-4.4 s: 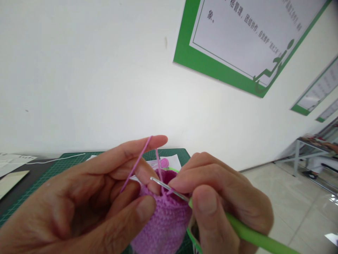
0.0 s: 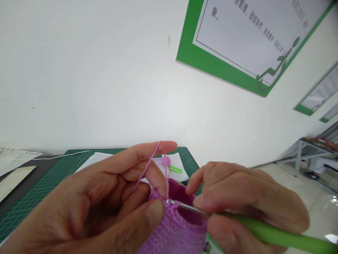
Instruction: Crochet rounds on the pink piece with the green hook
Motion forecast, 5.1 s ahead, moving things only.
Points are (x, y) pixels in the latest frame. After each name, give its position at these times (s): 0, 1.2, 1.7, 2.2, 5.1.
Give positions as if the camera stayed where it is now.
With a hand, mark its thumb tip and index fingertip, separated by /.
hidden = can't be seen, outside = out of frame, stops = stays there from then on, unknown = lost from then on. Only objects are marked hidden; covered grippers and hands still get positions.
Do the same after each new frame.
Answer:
pink crocheted piece: (177, 222) (175, 224) (172, 227) (176, 223) (162, 207)
left hand: (163, 190)/(149, 135) (169, 199)/(158, 129) (168, 200)/(155, 130) (169, 204)/(158, 128) (155, 187)/(140, 131)

